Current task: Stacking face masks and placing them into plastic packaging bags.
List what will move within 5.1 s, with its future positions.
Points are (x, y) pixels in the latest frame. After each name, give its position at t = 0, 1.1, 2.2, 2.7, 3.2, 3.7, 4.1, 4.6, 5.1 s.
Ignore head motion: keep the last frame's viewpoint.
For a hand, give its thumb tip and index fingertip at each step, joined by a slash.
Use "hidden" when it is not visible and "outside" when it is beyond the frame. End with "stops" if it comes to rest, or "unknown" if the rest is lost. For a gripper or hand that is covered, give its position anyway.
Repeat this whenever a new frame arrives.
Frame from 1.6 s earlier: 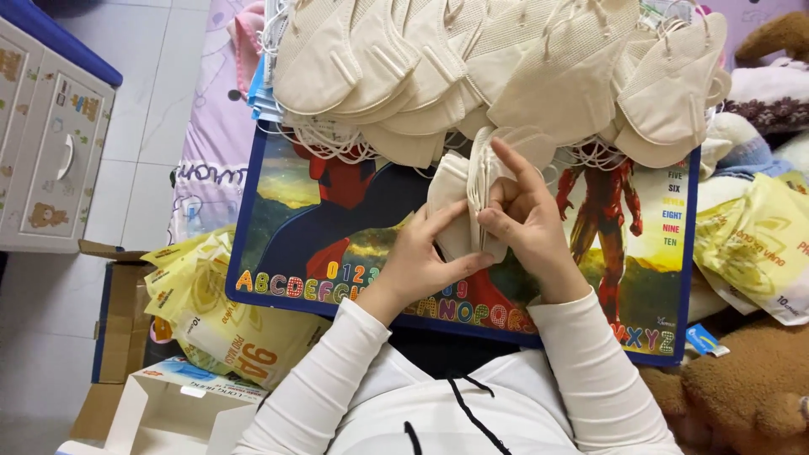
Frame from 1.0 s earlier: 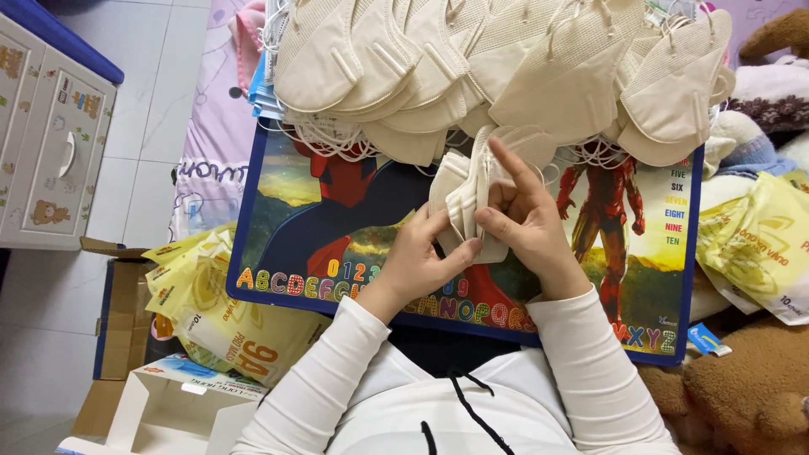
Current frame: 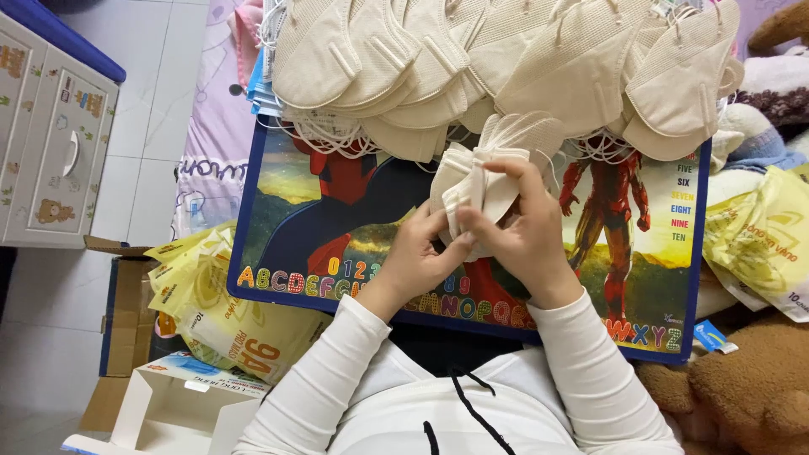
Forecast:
beige folded face mask: hidden (526, 188) (600, 117) stops
beige folded face mask: hidden (531, 181) (614, 89) stops
left hand: (470, 240)/(473, 219) (449, 218)/(455, 233) (428, 214)/(426, 163) (475, 237)/(444, 162) (441, 222)/(449, 168) (468, 237)/(447, 167) (476, 238)/(473, 200) (449, 227)/(444, 169) (474, 239)/(451, 172)
right hand: (454, 208)/(481, 158) (523, 223)/(527, 174) (495, 203)/(508, 149) (465, 217)/(478, 181) (493, 205)/(505, 152) (470, 214)/(497, 165) (485, 211)/(486, 166) (495, 208)/(492, 161) (474, 210)/(501, 176)

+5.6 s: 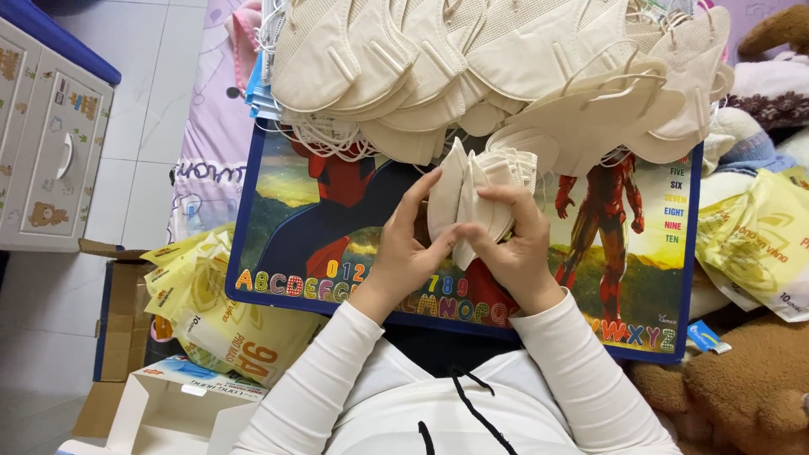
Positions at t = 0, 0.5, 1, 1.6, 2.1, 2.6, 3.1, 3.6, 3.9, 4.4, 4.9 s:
stack of beige folded face masks: (480, 196) (481, 192) (495, 193) (470, 196) (469, 206) (449, 204) (442, 207) (461, 200) (456, 188) (459, 176) (458, 172)
left hand: (468, 227)/(442, 167) (454, 236)/(455, 190) (445, 218)/(445, 190) (444, 215)/(432, 186) (459, 233)/(434, 175) (461, 227)/(436, 166) (440, 237)/(437, 189) (436, 216)/(434, 197) (428, 204)/(413, 186) (409, 188)/(426, 182) (405, 188)/(431, 177)
right hand: (456, 227)/(474, 190) (461, 228)/(520, 153) (577, 203)/(578, 153) (554, 193)/(544, 171) (543, 182)/(535, 148) (458, 251)/(467, 150) (441, 232)/(460, 158) (474, 224)/(497, 182) (497, 217)/(516, 169) (528, 208)/(517, 205) (491, 225)/(493, 184)

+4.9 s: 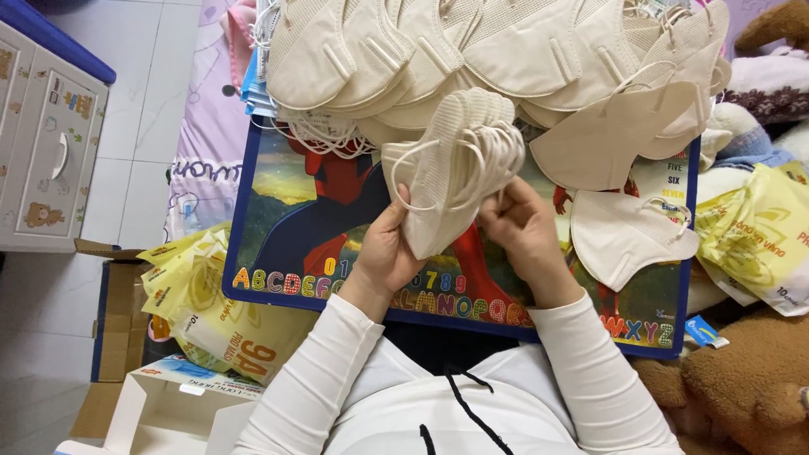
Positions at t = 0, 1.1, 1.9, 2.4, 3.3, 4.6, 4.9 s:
right hand: (486, 222)/(488, 181) (544, 182)/(534, 187) (513, 194)/(510, 205) (487, 208)/(491, 179) (536, 186)/(525, 195) (468, 231)/(489, 191) (488, 203)/(502, 199)

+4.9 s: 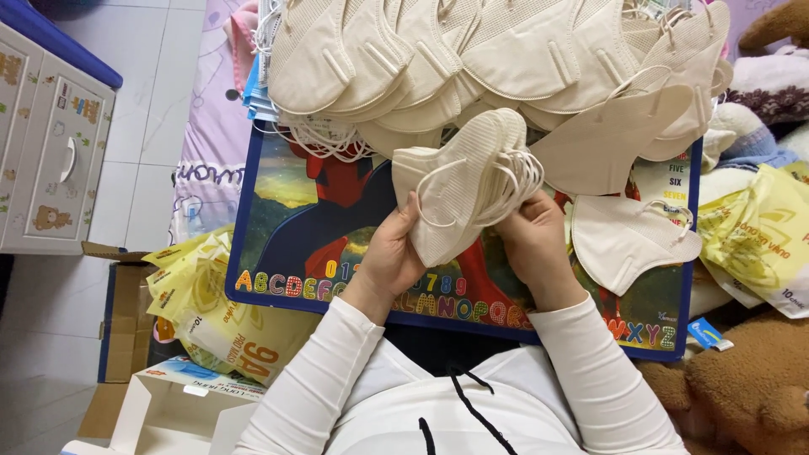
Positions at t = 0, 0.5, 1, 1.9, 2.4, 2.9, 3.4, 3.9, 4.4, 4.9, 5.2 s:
right hand: (488, 203)/(502, 199) (544, 179)/(524, 220) (552, 187)/(548, 215) (482, 203)/(499, 188) (546, 172)/(533, 196) (531, 185)/(517, 202) (520, 192)/(518, 206) (535, 191)/(529, 206) (477, 217)/(495, 192) (527, 180)/(519, 183) (548, 172)/(539, 204)

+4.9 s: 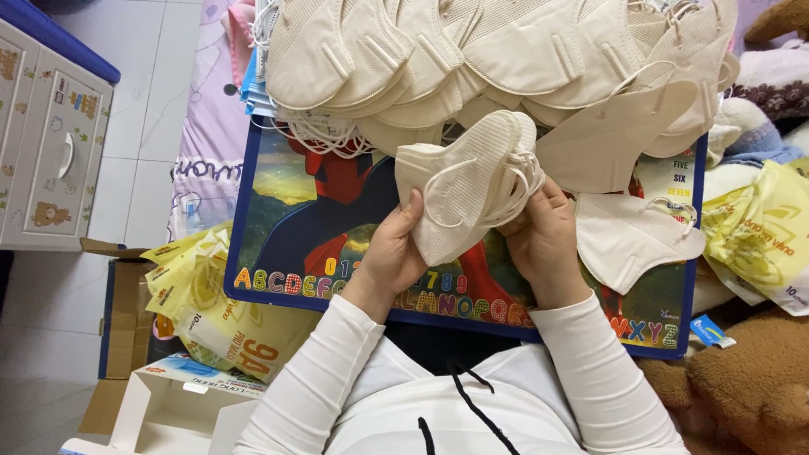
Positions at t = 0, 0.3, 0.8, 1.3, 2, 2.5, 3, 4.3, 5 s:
right hand: (529, 179)/(521, 181) (551, 171)/(541, 203) (539, 183)/(530, 193) (478, 226)/(510, 184) (545, 180)/(528, 196) (470, 230)/(490, 187) (472, 226)/(490, 183) (477, 224)/(497, 198) (537, 177)/(522, 192)

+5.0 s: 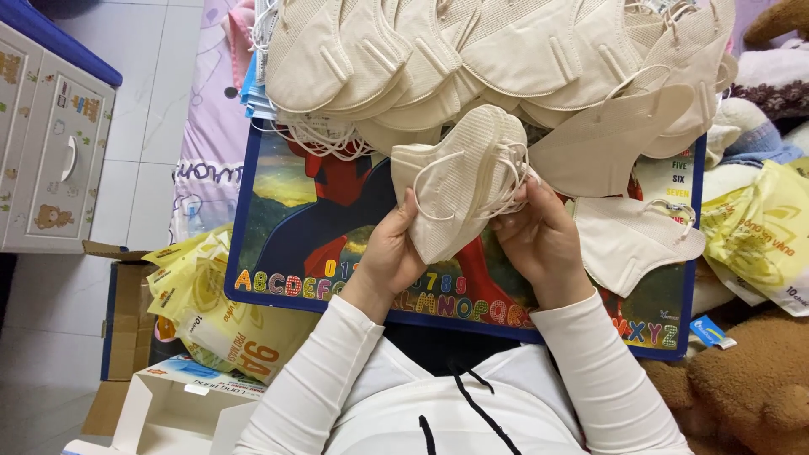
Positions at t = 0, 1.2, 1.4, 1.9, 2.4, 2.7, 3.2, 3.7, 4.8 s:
right hand: (536, 178)/(521, 193) (486, 225)/(504, 185) (472, 225)/(500, 186) (508, 199)/(517, 182) (473, 227)/(500, 185) (487, 203)/(507, 185) (520, 202)/(510, 198) (533, 181)/(519, 201) (473, 225)/(500, 195)

